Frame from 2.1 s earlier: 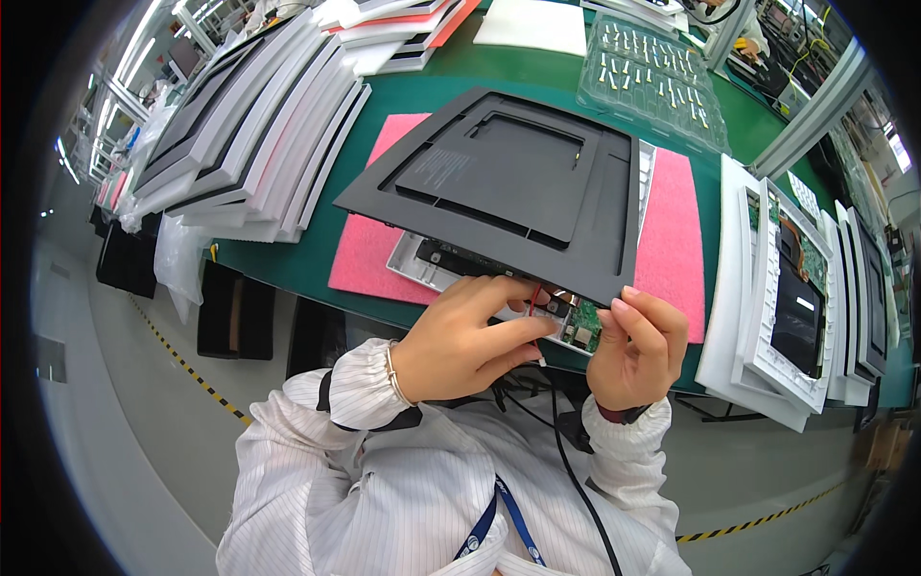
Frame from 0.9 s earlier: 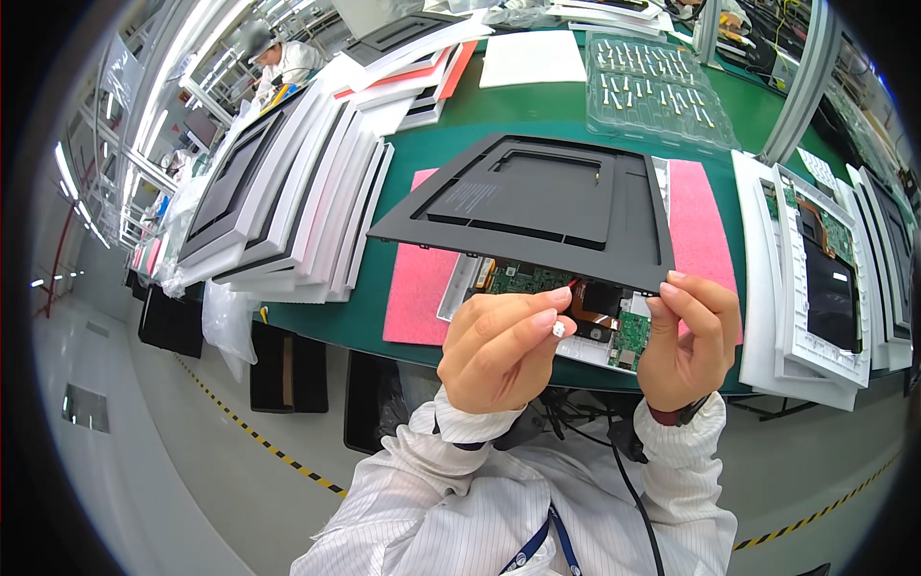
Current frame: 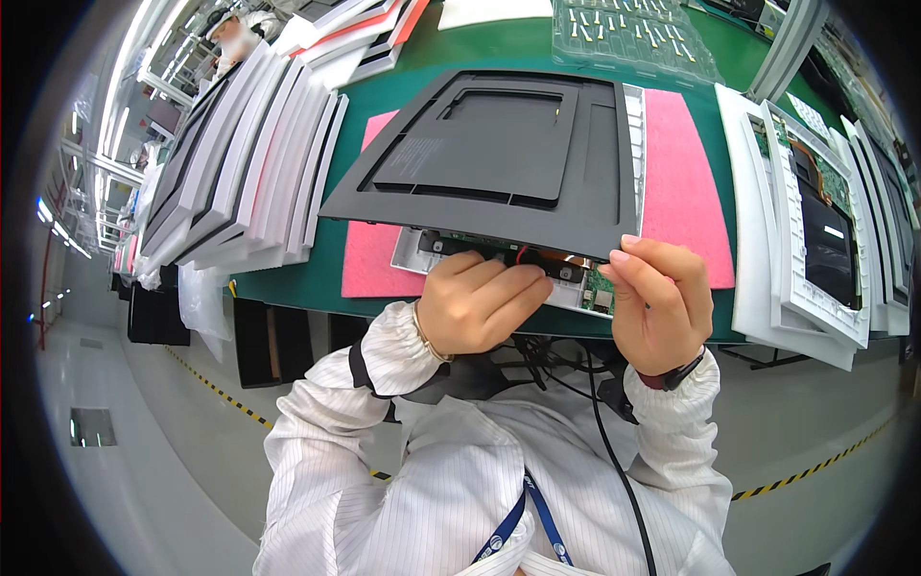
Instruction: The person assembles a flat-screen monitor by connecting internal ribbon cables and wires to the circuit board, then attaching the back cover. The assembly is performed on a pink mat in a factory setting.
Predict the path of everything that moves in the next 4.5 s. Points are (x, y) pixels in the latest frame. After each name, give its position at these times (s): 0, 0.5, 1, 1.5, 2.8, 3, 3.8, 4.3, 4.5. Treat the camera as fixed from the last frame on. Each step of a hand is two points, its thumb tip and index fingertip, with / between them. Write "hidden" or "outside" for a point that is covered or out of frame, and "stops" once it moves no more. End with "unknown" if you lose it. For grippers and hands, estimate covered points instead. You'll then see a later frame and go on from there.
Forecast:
black monitor back cover: (497, 151) (507, 170) (509, 172) (511, 174) (494, 152) (490, 159) (448, 135) (411, 131) (418, 135)
red and black wire with white connector: (520, 256) hidden hidden hidden (507, 288) (507, 288) (434, 325) (361, 350) (357, 373)
left hand: (520, 298)/(539, 279) (555, 299)/(562, 286) (555, 294)/(566, 285) (556, 292)/(568, 286) (366, 214)/(432, 196) (397, 213)/(438, 200) (339, 234)/(361, 210) (309, 250)/(374, 200) (310, 253)/(377, 201)
right hand: (602, 261)/(618, 253) (614, 272)/(626, 264) (612, 275)/(625, 267) (616, 279)/(623, 271) (620, 264)/(636, 253) (607, 286)/(615, 279) (435, 376)/(447, 312) (408, 377)/(385, 363) (407, 405)/(380, 392)

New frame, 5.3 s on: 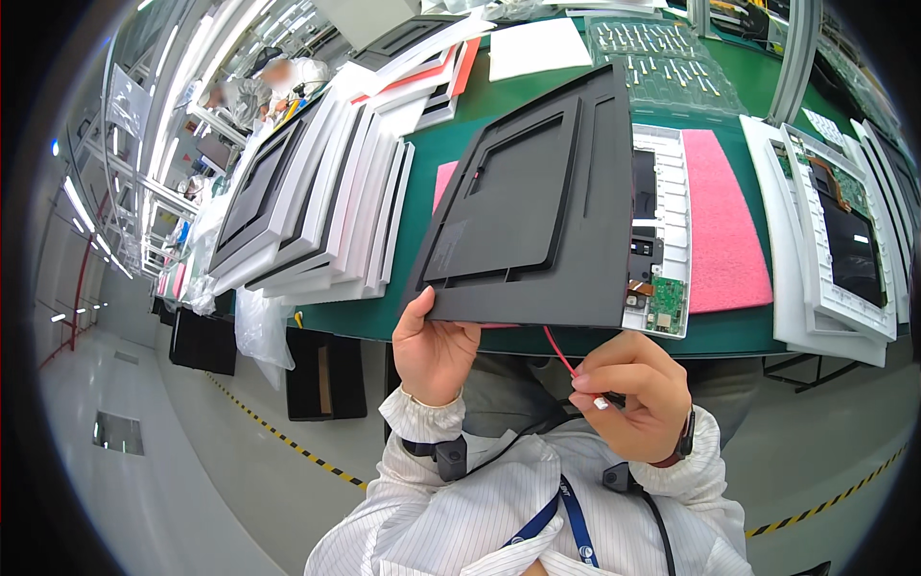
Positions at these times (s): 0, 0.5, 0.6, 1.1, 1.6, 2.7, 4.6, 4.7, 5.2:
black monitor back cover: (528, 209) (508, 206) (507, 206) (515, 211) (526, 218) (516, 220) (525, 214) stops
red and black wire with white connector: (563, 357) (573, 360) (575, 360) (591, 337) (571, 347) (560, 337) hidden hidden (615, 336)
left hand: (423, 292)/(436, 270) (403, 303)/(420, 288) (402, 305)/(420, 287) (427, 300)/(443, 279) (444, 290)/(461, 271) (438, 274)/(458, 260) (598, 341)/(600, 325) stops
right hand: (577, 394)/(581, 383) (592, 388)/(597, 376) (594, 389)/(603, 375) (612, 352)/(611, 341) (597, 346)/(583, 357) (585, 341)/(574, 345) (637, 327)/(623, 336) (637, 328)/(623, 336) (630, 344)/(624, 355)

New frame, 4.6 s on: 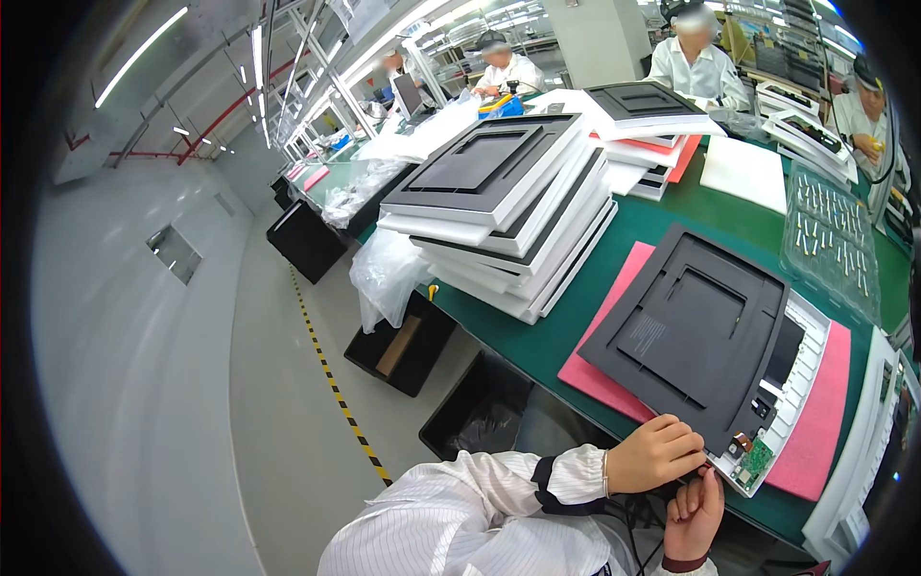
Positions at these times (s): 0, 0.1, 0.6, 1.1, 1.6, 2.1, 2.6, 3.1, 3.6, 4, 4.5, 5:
red and black wire with white connector: hidden hidden (708, 469) (708, 470) (708, 468) (709, 467) (708, 466) (719, 458) (720, 442) (721, 455) (721, 459) (721, 464)
left hand: (688, 466)/(699, 454) (688, 467)/(699, 455) (689, 467)/(698, 454) (682, 469)/(697, 459) (682, 468)/(697, 458) (683, 466)/(699, 459) (681, 465)/(699, 458) (693, 459)/(710, 455) (700, 432)/(715, 433) (703, 450)/(715, 450) (711, 458)/(722, 451) (710, 463)/(720, 458)
right hand: (717, 470)/(703, 471) (716, 470)/(703, 471) (710, 482)/(701, 487) (752, 453)/(747, 450) (737, 440)/(741, 442) (736, 439)/(737, 441) (734, 441)/(735, 444) (765, 434)/(756, 426) (791, 431)/(783, 427) (787, 439)/(782, 437) stops

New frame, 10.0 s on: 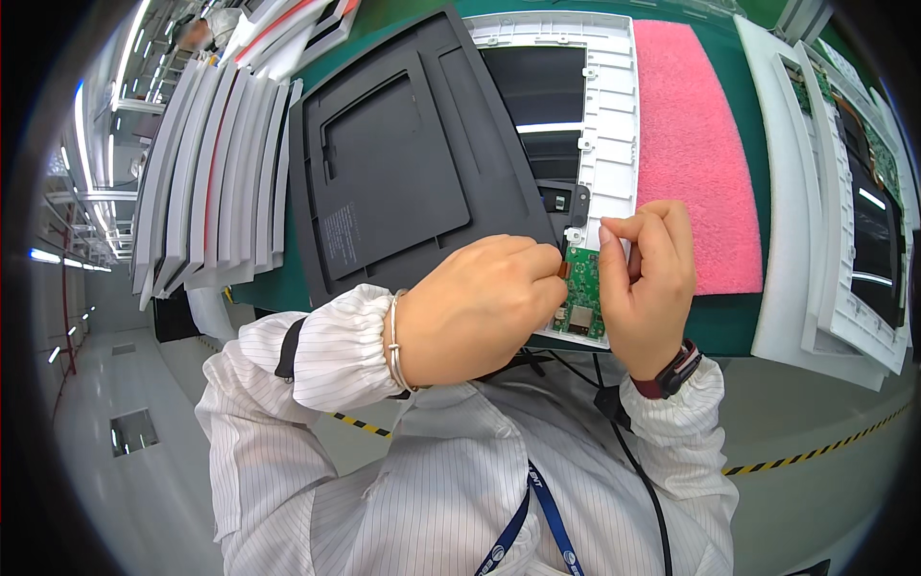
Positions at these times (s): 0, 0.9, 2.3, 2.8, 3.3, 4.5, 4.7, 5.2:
red and black wire with white connector: hidden hidden (516, 287) hidden hidden hidden (519, 298) (521, 308)
left hand: (539, 317)/(544, 303) (526, 336)/(540, 310) (555, 333)/(551, 322) (557, 332)/(544, 316) (550, 335)/(539, 319) (556, 324)/(546, 301) (552, 338)/(536, 318) (549, 349)/(522, 348)
right hand: (614, 239)/(618, 234) (591, 302)/(585, 291) (559, 337)/(565, 303) (536, 325)/(562, 300) (533, 320)/(553, 300) (549, 310)/(563, 292) (579, 301)/(570, 298) (601, 311)/(577, 304)

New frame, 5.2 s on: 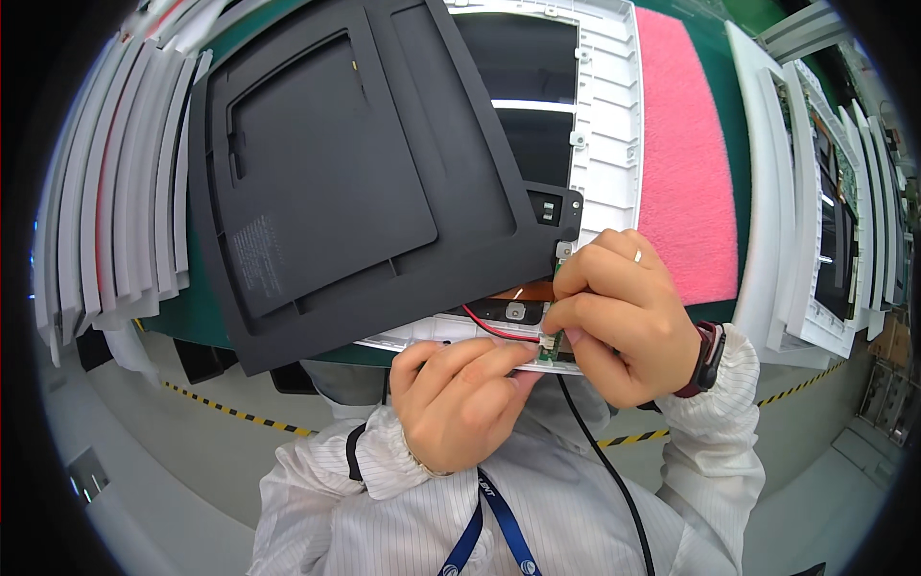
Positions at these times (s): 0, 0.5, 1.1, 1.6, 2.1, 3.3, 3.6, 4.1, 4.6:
left hand: (526, 368)/(510, 381) (525, 374)/(502, 414) (524, 376)/(505, 405) (524, 380)/(512, 392) (491, 351)/(502, 334) (494, 344)/(517, 329) (485, 348)/(507, 334) (487, 346)/(514, 331) (495, 345)/(518, 332)
right hand: (589, 329)/(568, 325) (580, 354)/(553, 337) (573, 360)/(546, 343) (583, 356)/(553, 340) (587, 332)/(579, 322) (583, 324)/(569, 303) (574, 329)/(567, 305) (566, 327)/(563, 306) (560, 326)/(560, 305)

